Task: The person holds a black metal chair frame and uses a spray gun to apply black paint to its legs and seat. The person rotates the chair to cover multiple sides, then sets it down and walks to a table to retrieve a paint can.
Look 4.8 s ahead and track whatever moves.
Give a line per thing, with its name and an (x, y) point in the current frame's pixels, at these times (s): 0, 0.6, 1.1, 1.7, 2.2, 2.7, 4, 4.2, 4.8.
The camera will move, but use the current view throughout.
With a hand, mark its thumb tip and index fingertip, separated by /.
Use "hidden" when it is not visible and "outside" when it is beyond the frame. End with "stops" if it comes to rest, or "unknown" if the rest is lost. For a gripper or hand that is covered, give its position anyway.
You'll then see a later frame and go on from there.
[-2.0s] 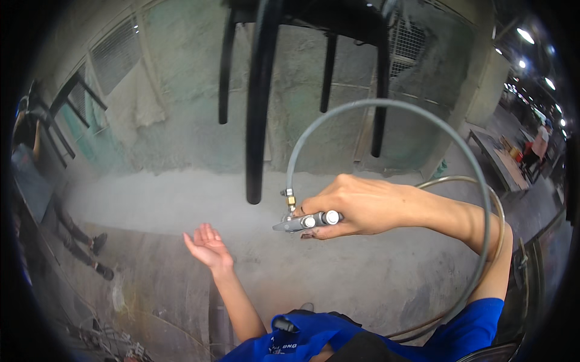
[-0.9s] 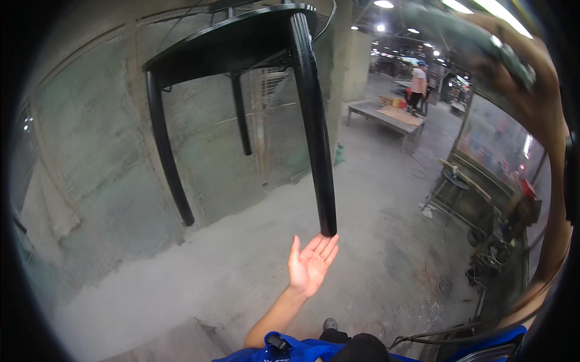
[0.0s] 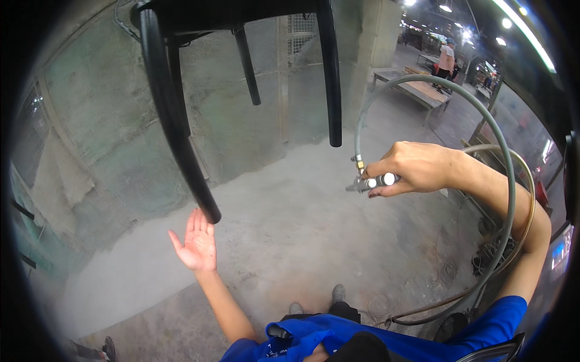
black chair: (236, 23) (165, 49) (178, 44) (186, 38) (192, 31) (184, 23) (148, 88) (139, 93) (127, 74)
silver spray gun with hoses: (372, 183) (277, 61) (335, 196) (296, 53) (336, 5) outside (165, 144) (164, 165) (194, 93)
left hand: (171, 232)/(196, 212) (184, 221)/(224, 217) (194, 218)/(235, 219) (190, 227)/(227, 220) (184, 231)/(220, 221) (186, 235)/(218, 222) (151, 253)/(170, 231) (147, 257)/(167, 234) (146, 255)/(165, 229)
right hand: (377, 197)/(374, 182) (276, 62)/(271, 65) (330, 192)/(329, 189) (287, 56)/(290, 51) (325, 10)/(317, 8) unknown

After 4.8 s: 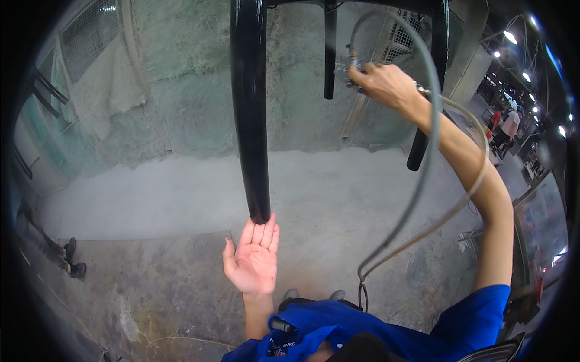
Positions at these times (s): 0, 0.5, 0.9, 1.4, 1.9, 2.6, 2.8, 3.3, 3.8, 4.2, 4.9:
black chair: (335, 7) (352, 13) (330, 29) (332, 62) (368, 63) (427, 65) (425, 54) (384, 32) (377, 34) stops
silver spray gun with hoses: (358, 77) (339, 143) (418, 88) (323, 229) (390, 195) (509, 108) (513, 104) (446, 134) (369, 174) (359, 126) (349, 218)
left hand: (224, 238)/(257, 212) (223, 242)/(239, 214) (185, 225)/(206, 205) (164, 267)/(170, 253) (221, 206)/(247, 193) (347, 176)/(376, 184) (366, 158)/(391, 165) (347, 139)/(364, 145) (259, 295)/(255, 296) (247, 337)/(242, 341) (271, 283)/(267, 280)
right hand: (360, 85)/(357, 72) (347, 152)/(344, 140) (419, 113)/(416, 88) (335, 233)/(331, 214) (395, 218)/(392, 192) (515, 127)/(507, 114) (527, 112)/(511, 98) (456, 138)/(444, 136) (375, 170)/(369, 172) (369, 118)/(358, 120) (352, 212)/(349, 218)

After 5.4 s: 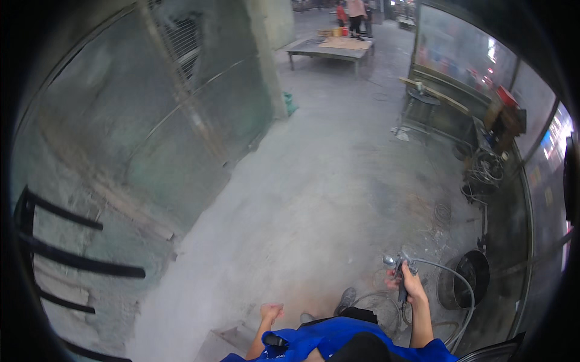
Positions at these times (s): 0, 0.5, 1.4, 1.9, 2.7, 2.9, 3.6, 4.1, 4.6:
silver spray gun with hoses: (400, 270) (412, 234) (394, 116) (417, 115) (401, 79) (403, 69) (406, 69) (404, 71) (401, 70)
left hand: (283, 307)/(282, 308) (328, 286)/(327, 287) (386, 110)/(400, 118) (417, 109)/(418, 121) (399, 76)/(402, 78) (401, 67)/(403, 70) (403, 67)/(407, 69) (402, 69)/(405, 70) (399, 67)/(401, 70)
right hand: (403, 262)/(395, 268) (409, 235)/(404, 242) (419, 171)/(418, 172) (439, 144)/(436, 150) (459, 94)/(451, 97) (458, 68)/(447, 66) (447, 111)/(449, 110) (439, 139)/(439, 143) (435, 126)/(435, 131)

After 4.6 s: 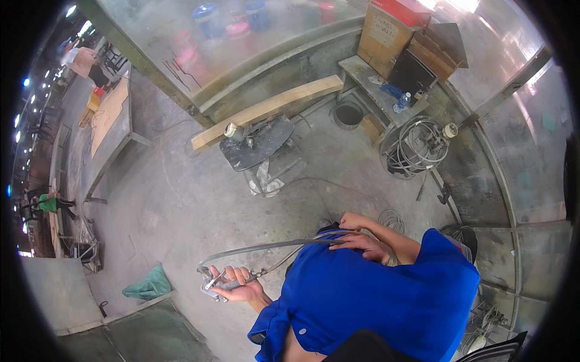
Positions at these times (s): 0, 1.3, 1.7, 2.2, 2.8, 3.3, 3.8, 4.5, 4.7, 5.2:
silver spray gun with hoses: (217, 284) (270, 230) (294, 209) (303, 270) (348, 256) (388, 265) (355, 290) (383, 338) (382, 352) outside
left hand: (210, 290)/(211, 266) (280, 222)/(276, 219) (289, 203)/(297, 199) (300, 263)/(303, 262) (346, 251)/(349, 250) (390, 265)/(392, 263) (357, 283)/(360, 281) (389, 332)/(391, 334) (389, 346)/(389, 349) outside
right hand: (338, 228)/(343, 229) (313, 185)/(313, 191) (338, 158)/(334, 166) (370, 248)/(368, 260) (418, 306)/(402, 314) (455, 306)/(429, 316) (446, 350)/(406, 348) outside/(470, 354) outside/(484, 345) outside/(456, 361)

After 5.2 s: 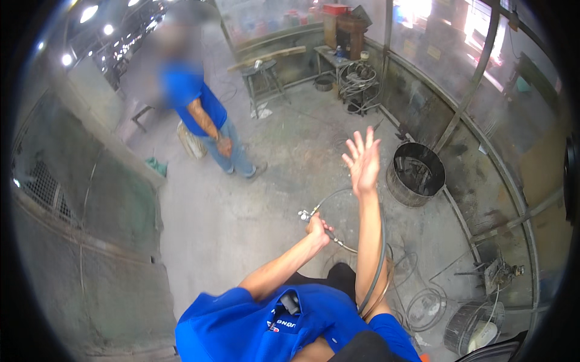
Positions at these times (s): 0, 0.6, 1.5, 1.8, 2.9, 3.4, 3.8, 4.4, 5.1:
silver spray gun with hoses: (312, 219) (271, 226) (232, 148) (231, 112) (246, 92) (237, 63) (240, 52) (239, 59) (239, 80)
spray gun with white paint cup: (257, 66) (257, 66) (257, 66) (257, 66) (257, 66) (245, 70) stops
left hand: (317, 213)/(319, 217) (272, 218)/(275, 217) (231, 144)/(239, 141) (228, 110)/(236, 108) (242, 94)/(249, 92) (239, 61)/(240, 66) (242, 52)/(241, 58) (242, 58)/(241, 64) (239, 79)/(239, 80)
right hand: (379, 144)/(369, 131) (221, 178)/(237, 149) (290, 100)/(292, 97) (272, 83)/(275, 81) (261, 73)/(259, 72) (255, 74)/(253, 75) (253, 73)/(253, 75) (258, 74)/(256, 71) (298, 103)/(299, 107)

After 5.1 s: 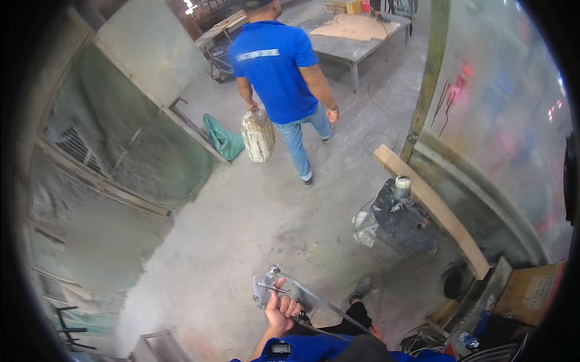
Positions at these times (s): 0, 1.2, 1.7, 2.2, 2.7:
silver spray gun with hoses: (270, 290) (223, 258) (234, 251) (229, 254) (234, 258)
left hand: (268, 291)/(283, 281) (221, 258)/(231, 246) (230, 250)/(246, 240) (224, 251)/(240, 243) (231, 253)/(245, 248)
right hand: (367, 328)/(368, 325) (339, 286)/(338, 288) (340, 280)/(343, 278) (344, 290)/(345, 285) (343, 285)/(351, 285)

